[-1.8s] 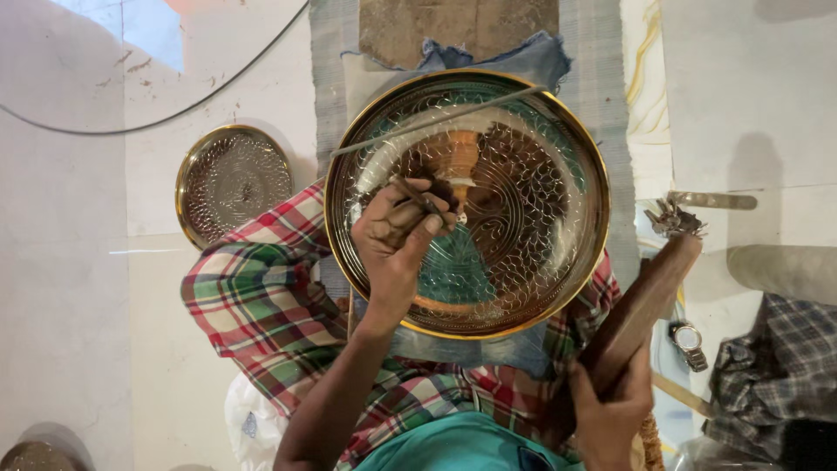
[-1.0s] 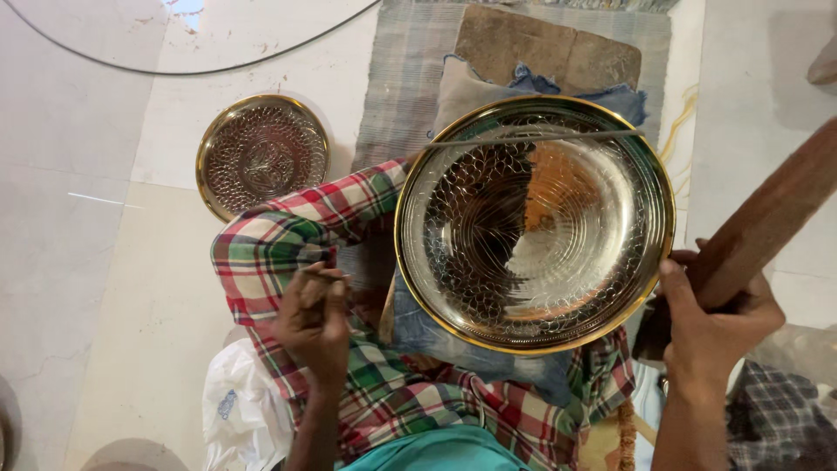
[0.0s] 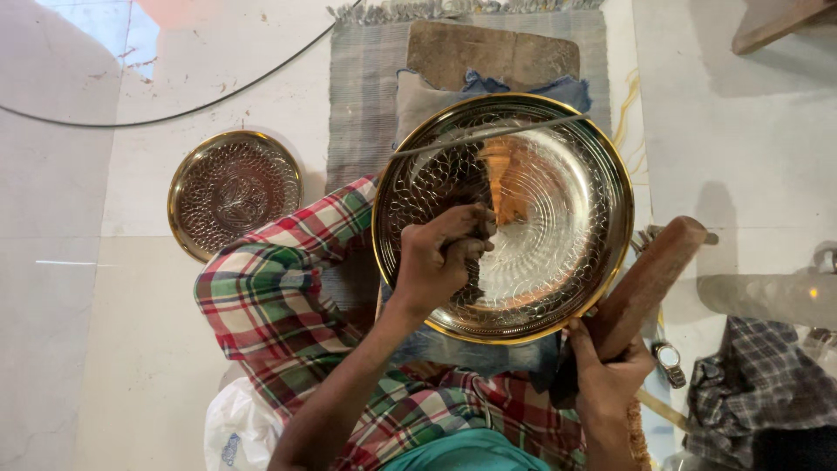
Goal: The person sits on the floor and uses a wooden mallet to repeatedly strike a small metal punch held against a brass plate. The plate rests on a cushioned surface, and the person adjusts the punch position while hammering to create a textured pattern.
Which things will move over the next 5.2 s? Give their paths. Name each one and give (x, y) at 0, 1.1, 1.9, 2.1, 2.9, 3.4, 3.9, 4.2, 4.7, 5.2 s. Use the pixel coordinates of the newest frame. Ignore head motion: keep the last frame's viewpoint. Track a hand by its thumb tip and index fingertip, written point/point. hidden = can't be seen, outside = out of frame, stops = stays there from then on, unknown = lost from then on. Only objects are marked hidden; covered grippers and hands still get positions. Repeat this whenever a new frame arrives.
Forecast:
wooden mallet: (633, 302) (719, 202) (627, 344) (619, 334) (612, 339) (591, 351) (604, 321) (610, 307) (655, 287) (613, 274)
small metal punch: (480, 230) (450, 230) (524, 217) (512, 194) (507, 188) (553, 216) (556, 238) (556, 242) (555, 248) (541, 248)
left hand: (468, 236)/(488, 213) (458, 249)/(457, 219) (518, 241)/(531, 206) (508, 226)/(524, 192) (498, 220)/(522, 186) (534, 232)/(566, 214) (523, 243)/(572, 226) (529, 254)/(570, 238) (511, 253)/(563, 240) (510, 250)/(566, 239)
right hand: (576, 322)/(592, 312) (630, 232)/(650, 216) (570, 376)/(588, 368) (566, 373)/(578, 366) (562, 385)/(573, 373) (561, 393)/(566, 378) (578, 375)/(603, 335) (596, 369)/(629, 314) (639, 343)/(679, 288) (629, 334)/(646, 271)

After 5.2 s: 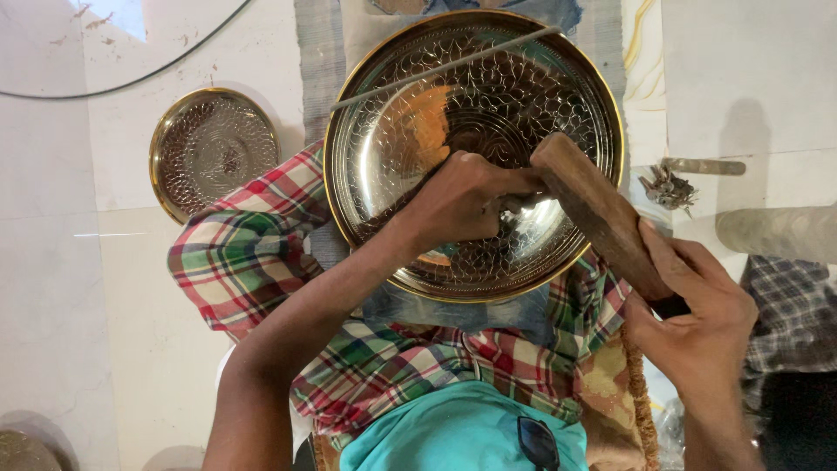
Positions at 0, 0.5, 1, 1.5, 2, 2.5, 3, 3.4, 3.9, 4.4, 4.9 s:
wooden mallet: (608, 222) (611, 211) (638, 179) (590, 174) (617, 247) (613, 234) (574, 175) (570, 151) (603, 205) (623, 276) (609, 281)
small metal punch: (530, 198) (534, 194) (508, 183) (503, 182) (541, 195) (529, 196) (487, 190) (475, 191) (516, 190) (536, 216) (526, 219)
left hand: (497, 203)/(556, 186) (495, 199)/(546, 186) (478, 201)/(508, 165) (478, 197)/(505, 169) (502, 199)/(554, 187) (497, 210)/(551, 185) (469, 208)/(480, 177) (464, 208)/(475, 177) (487, 206)/(516, 182) (504, 211)/(557, 209) (502, 223)/(557, 220)
right hand: (627, 288)/(645, 217) (617, 278)/(641, 209) (640, 259)/(678, 191) (659, 228)/(650, 159) (609, 311)/(640, 249) (624, 294)/(647, 226) (672, 242)/(619, 164) (645, 222)/(599, 127) (631, 268)/(633, 188) (603, 320)/(648, 275) (590, 332)/(616, 297)

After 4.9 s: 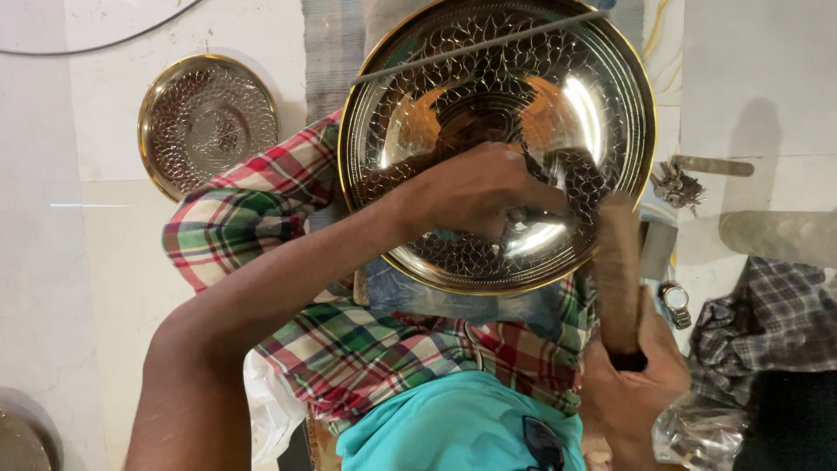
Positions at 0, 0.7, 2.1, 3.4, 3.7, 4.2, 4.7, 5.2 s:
wooden mallet: (619, 280) (640, 268) (609, 251) (627, 169) (602, 261) (592, 289) (596, 267) (626, 208)
small metal punch: (541, 215) (551, 194) (539, 196) (510, 188) (529, 203) (542, 208) (532, 206) (506, 189)
left hand: (516, 216)/(574, 217) (506, 205)/(562, 188) (497, 210)/(547, 183) (476, 202)/(511, 181) (494, 210)/(541, 193) (508, 209)/(562, 198) (489, 207)/(552, 194) (480, 213)/(507, 176)
right hand: (596, 330)/(626, 297) (611, 326)/(659, 271) (598, 315)/(633, 258) (634, 236)/(663, 139) (610, 328)/(638, 261) (573, 348)/(618, 293) (593, 319)/(625, 267) (650, 284)/(671, 206)

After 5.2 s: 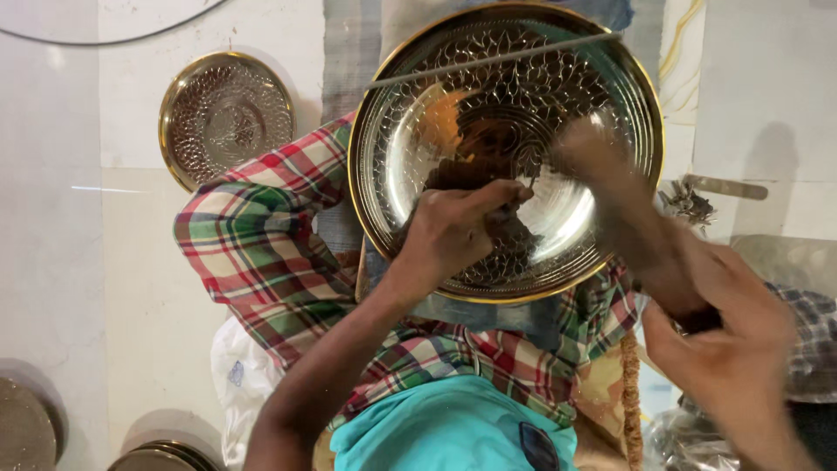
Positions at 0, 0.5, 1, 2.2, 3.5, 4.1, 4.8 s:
wooden mallet: (636, 226) (560, 199) (617, 232) (590, 319) (598, 199) (619, 302) (636, 229)
small metal punch: (517, 200) (465, 217) (511, 202) (533, 223) (497, 194) (529, 217) (494, 190)
left hand: (489, 222)/(518, 187) (471, 224)/(470, 193) (482, 215)/(512, 196) (499, 221)/(545, 221) (465, 215)/(495, 186) (491, 215)/(542, 212) (463, 214)/(499, 182)
right hand: (656, 304)/(680, 227) (659, 245)/(585, 169) (617, 288)/(653, 217) (565, 357)/(617, 322) (657, 285)/(647, 192) (569, 347)/(620, 304) (607, 301)/(654, 239)

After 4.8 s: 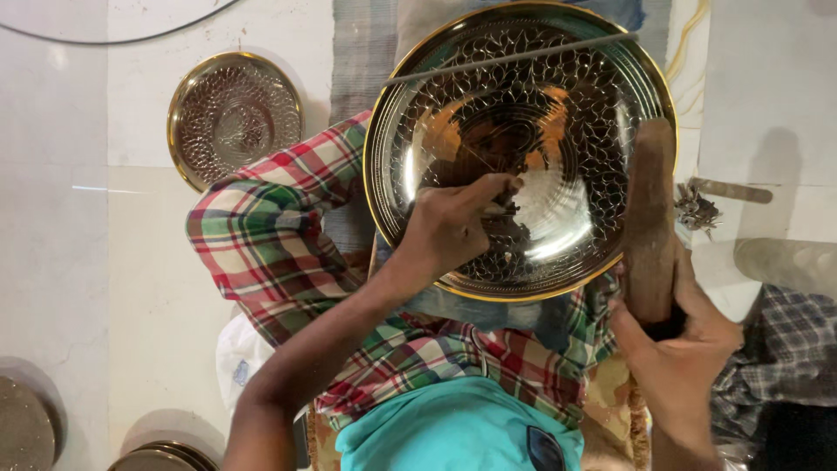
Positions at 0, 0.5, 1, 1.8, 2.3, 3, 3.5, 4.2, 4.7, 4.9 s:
wooden mallet: (650, 229) (626, 168) (602, 300) (604, 200) (566, 179) (571, 314) (619, 326) (620, 311) (633, 285) (632, 282)
small metal punch: (509, 190) (509, 197) (539, 218) (500, 196) (478, 200) (536, 241) (524, 160) (587, 200) (592, 210) (596, 206)
left hand: (477, 214)/(515, 182) (475, 216)/(512, 182) (509, 223)/(558, 214) (470, 219)/(500, 183) (461, 209)/(483, 180) (517, 223)/(546, 245) (507, 164)/(534, 166) (557, 193)/(601, 193) (565, 205)/(593, 206) (561, 207)/(596, 202)
right hand: (621, 300)/(668, 240) (635, 257)/(678, 174) (581, 363)/(622, 304) (627, 273)/(652, 195) (616, 258)/(614, 173) (553, 356)/(595, 317) (558, 353)/(611, 326) (558, 351)/(597, 318) (574, 337)/(634, 300) (572, 335)/(633, 296)

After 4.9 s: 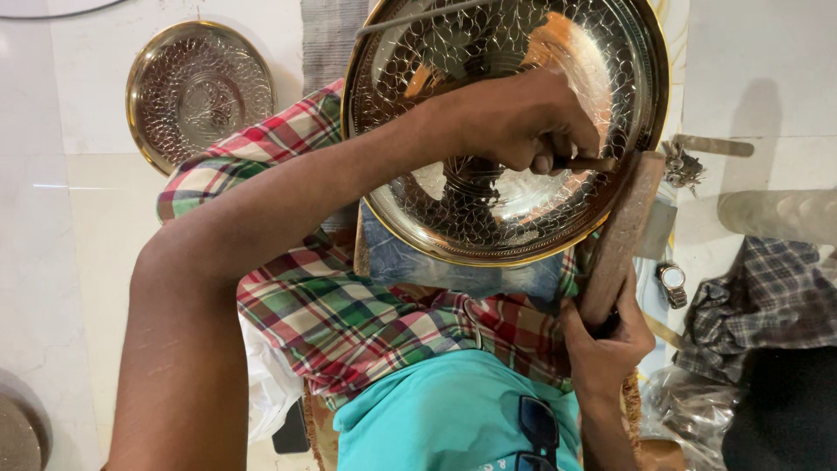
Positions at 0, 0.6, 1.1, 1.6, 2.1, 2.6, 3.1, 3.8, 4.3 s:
wooden mallet: (623, 242) (650, 251) (650, 255) (612, 245) (634, 243) (657, 254) (614, 246) (597, 250) (645, 247)
small metal punch: (586, 164) (586, 175) (581, 172) (572, 169) (574, 171) (564, 172) (562, 172) (551, 172) (545, 170)
left hand: (550, 168)/(585, 160) (559, 163)/(566, 168) (547, 170)/(569, 164) (547, 166)/(571, 167) (542, 163)/(566, 163) (542, 163)/(570, 168) (533, 167)/(567, 165) (525, 160)/(561, 168) (512, 162)/(546, 166)
right hand: (565, 299)/(624, 257) (585, 299)/(649, 271) (578, 298)/(624, 268) (577, 306)/(627, 258) (586, 294)/(632, 254) (582, 286)/(628, 261) (579, 300)/(629, 255) (572, 312)/(617, 257) (580, 299)/(639, 251)

